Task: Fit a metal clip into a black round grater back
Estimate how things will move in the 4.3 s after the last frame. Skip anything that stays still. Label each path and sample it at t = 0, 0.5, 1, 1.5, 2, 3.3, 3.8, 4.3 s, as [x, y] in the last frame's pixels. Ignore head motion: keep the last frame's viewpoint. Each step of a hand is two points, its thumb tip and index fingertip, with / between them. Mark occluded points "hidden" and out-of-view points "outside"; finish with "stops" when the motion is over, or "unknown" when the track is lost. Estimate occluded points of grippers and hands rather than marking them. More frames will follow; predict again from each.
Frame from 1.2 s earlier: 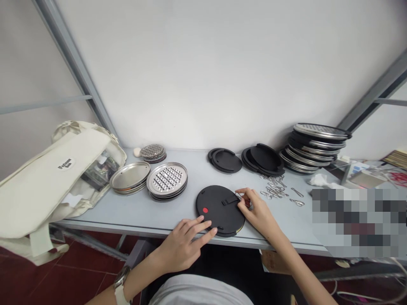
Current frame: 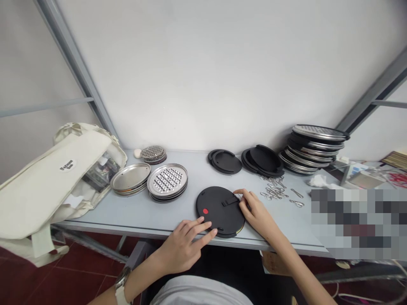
left hand: [197, 242]/[216, 232] [197, 242]/[216, 232] [198, 242]/[216, 232] [198, 242]/[216, 231] [197, 243]/[216, 231] [223, 248]/[231, 230] [223, 243]/[232, 227] [223, 246]/[239, 239]
right hand: [241, 200]/[234, 195] [240, 200]/[234, 195] [240, 201]/[235, 195] [242, 197]/[236, 192] [241, 196]/[235, 193] [244, 193]/[236, 189] [241, 192]/[235, 190] [240, 193]/[235, 191]

